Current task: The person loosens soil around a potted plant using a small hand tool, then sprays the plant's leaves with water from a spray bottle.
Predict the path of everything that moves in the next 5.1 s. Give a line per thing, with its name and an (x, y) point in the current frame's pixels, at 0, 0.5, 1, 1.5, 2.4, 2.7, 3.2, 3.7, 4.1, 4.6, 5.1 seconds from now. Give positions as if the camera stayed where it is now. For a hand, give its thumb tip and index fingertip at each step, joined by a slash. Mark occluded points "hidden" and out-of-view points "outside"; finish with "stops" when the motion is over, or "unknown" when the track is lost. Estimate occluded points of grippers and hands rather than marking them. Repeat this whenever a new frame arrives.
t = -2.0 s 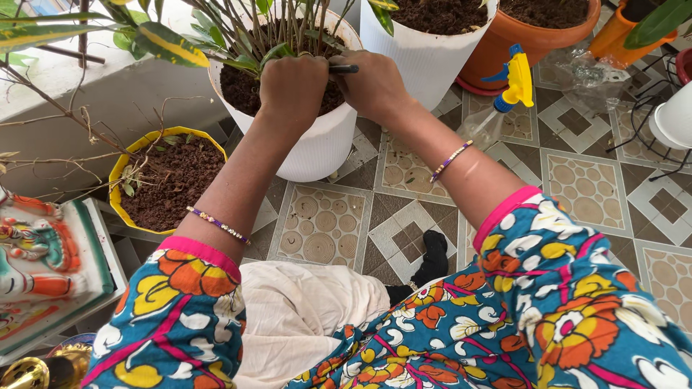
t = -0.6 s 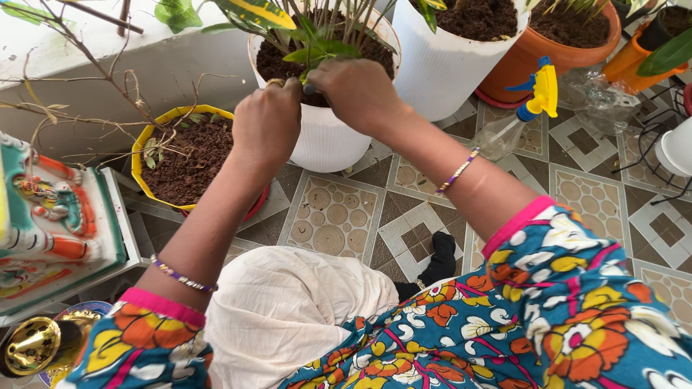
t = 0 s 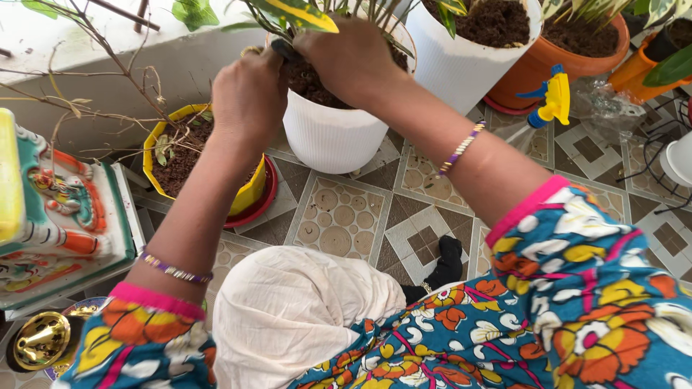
small black hand gardening tool: (288, 53) (280, 55) (278, 63) (280, 46) (305, 88) (306, 82) (319, 85) (340, 72) (348, 75) (367, 76) (382, 49)
left hand: (283, 65)/(276, 64) (284, 67)/(276, 66) (280, 61)/(276, 59) (274, 54)/(269, 54) (287, 84)/(289, 91) (287, 82)/(291, 84) (293, 96)/(303, 95) (315, 83)/(320, 84) (320, 86)/(324, 88) (336, 91)/(342, 90) (351, 68)/(356, 64)
right hand: (313, 52)/(308, 48) (305, 55)/(300, 54) (297, 44)/(302, 46) (301, 44)/(295, 44) (317, 79)/(318, 81) (321, 75)/(319, 75) (329, 85)/(326, 87) (354, 75)/(355, 67) (351, 73)/(364, 59) (372, 84)/(374, 82) (391, 69)/(392, 62)

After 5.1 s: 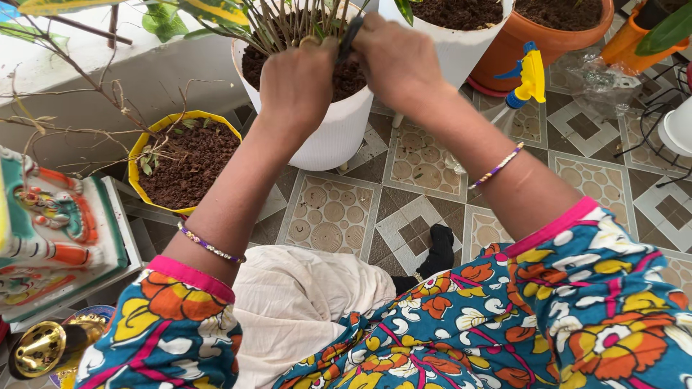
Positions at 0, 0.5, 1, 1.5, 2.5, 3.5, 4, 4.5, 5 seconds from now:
small black hand gardening tool: (347, 43) (361, 71) (377, 51) (372, 95) (341, 48) (294, 44) (312, 52) (341, 42) (340, 43)
left hand: (318, 65)/(323, 61) (334, 79)/(337, 79) (349, 62)/(352, 63) (350, 97)/(352, 97) (325, 60)/(323, 57) (273, 50)/(281, 38) (291, 61)/(294, 51) (314, 57)/(319, 48) (322, 60)/(319, 57)
right hand: (358, 63)/(358, 56) (366, 78)/(363, 73) (381, 59)/(383, 59) (384, 90)/(378, 87) (360, 64)/(364, 51) (309, 55)/(308, 40) (321, 66)/(324, 54) (352, 53)/(357, 45) (351, 54)/(352, 49)

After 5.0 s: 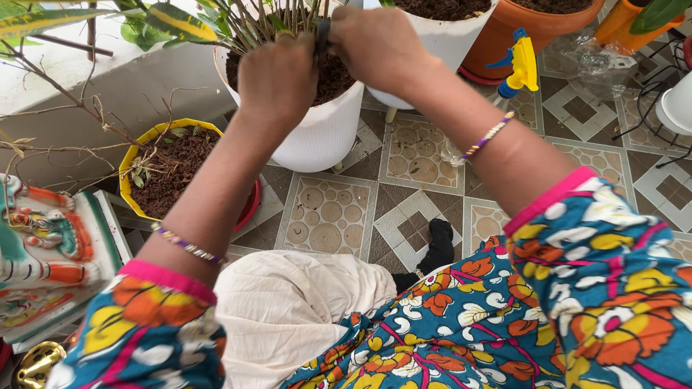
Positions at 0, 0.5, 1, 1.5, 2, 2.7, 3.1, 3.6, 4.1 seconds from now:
small black hand gardening tool: (321, 39) (292, 66) (296, 79) (303, 74) (296, 76) (292, 60) (317, 72) (352, 43) (369, 20)
left hand: (304, 58)/(301, 55) (283, 68)/(278, 73) (286, 79)/(284, 73) (283, 79)/(286, 79) (306, 92)/(289, 98) (287, 76)/(277, 73) (301, 82)/(310, 77) (335, 46)/(339, 42) (346, 17)/(345, 18)
right hand: (334, 49)/(334, 45) (308, 53)/(306, 54) (307, 55)/(306, 57) (315, 72)/(309, 71) (319, 80)/(315, 76) (315, 75)/(312, 61) (328, 93)/(328, 78) (361, 53)/(361, 41) (369, 20)/(371, 16)

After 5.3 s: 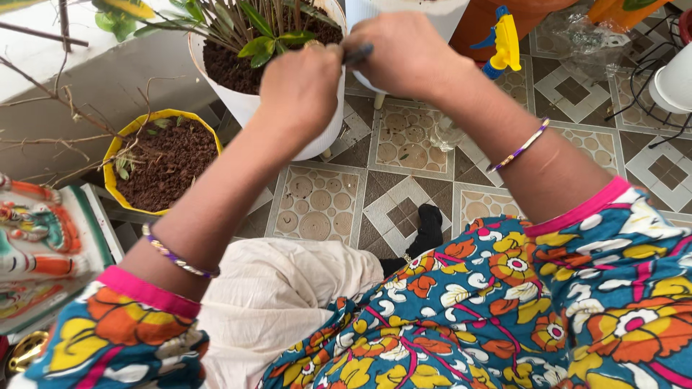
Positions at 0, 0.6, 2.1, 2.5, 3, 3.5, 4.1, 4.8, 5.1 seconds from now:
small black hand gardening tool: (353, 55) (334, 12) (318, 19) (318, 66) (331, 31) (271, 56) (321, 17) (269, 49) (299, 37)
left hand: (322, 70)/(328, 68) (331, 22)/(323, 22) (307, 24)/(303, 8) (299, 79)/(304, 73) (318, 47)/(311, 42) (285, 65)/(277, 74) (320, 27)/(317, 18) (262, 57)/(259, 47) (295, 41)/(289, 38)
right hand: (354, 62)/(354, 59) (326, 53)/(333, 46) (330, 36)/(339, 25) (316, 83)/(316, 73) (337, 55)/(337, 39) (299, 64)/(284, 56) (344, 26)/(336, 14) (287, 63)/(285, 50) (316, 42)/(313, 31)

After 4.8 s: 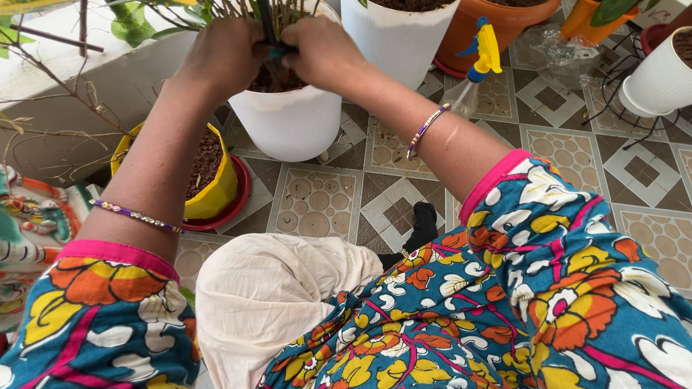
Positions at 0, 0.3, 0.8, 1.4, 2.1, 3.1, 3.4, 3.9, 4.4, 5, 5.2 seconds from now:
small black hand gardening tool: (272, 48) (299, 37) (332, 53) (246, 61) (226, 64) (227, 59) (233, 62) (232, 61) (188, 99) (175, 174) (181, 177)
left hand: (265, 54)/(263, 46) (295, 41)/(290, 39) (323, 59)/(318, 57) (245, 66)/(240, 65) (228, 68)/(226, 63) (211, 72)/(214, 72) (211, 73)/(218, 66) (222, 62)/(216, 57) (177, 104)/(169, 104) (174, 178)/(165, 180) (180, 181)/(175, 179)
right hand: (288, 61)/(287, 49) (314, 42)/(312, 33) (341, 61)/(344, 55) (260, 70)/(262, 60) (242, 59)/(242, 58) stops

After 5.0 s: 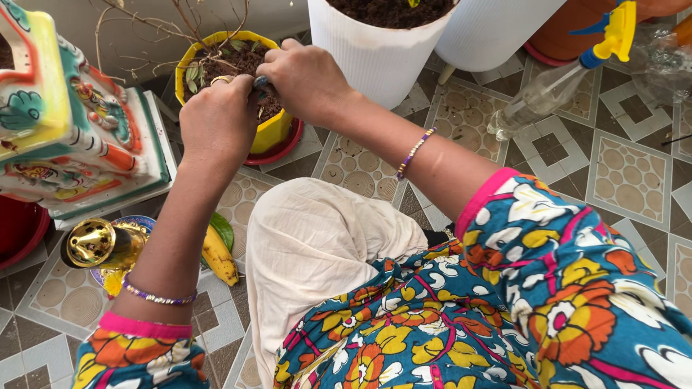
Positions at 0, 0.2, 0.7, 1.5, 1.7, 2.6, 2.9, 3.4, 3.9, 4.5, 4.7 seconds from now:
small black hand gardening tool: (262, 88) (262, 94) (266, 110) (265, 114) (285, 95) (266, 94) stops
clear spray bottle with yellow and blue trigger: (569, 78) (569, 78) (569, 78) (569, 78) (569, 78) (577, 74) (554, 77) (535, 88) (497, 83) (434, 133) (424, 144)
left hand: (259, 92)/(248, 92) (259, 98)/(253, 95) (259, 113)/(261, 104) (267, 124)/(261, 97) (300, 110)/(290, 82) (635, 44)/(632, 10) (629, 27)/(593, 6) (627, 34)/(579, 12) (556, 39)/(542, 30) (486, 94)/(468, 77) (473, 103)/(450, 85)
right hand: (278, 82)/(272, 81) (278, 88)/(273, 88) (279, 101)/(277, 102) (282, 116)/(270, 91) (307, 112)/(294, 82) (642, 39)/(662, 15) (629, 56)/(659, 29) (564, 63)/(588, 43) (533, 70)/(559, 49) (449, 119)/(484, 73) (435, 124)/(462, 83)

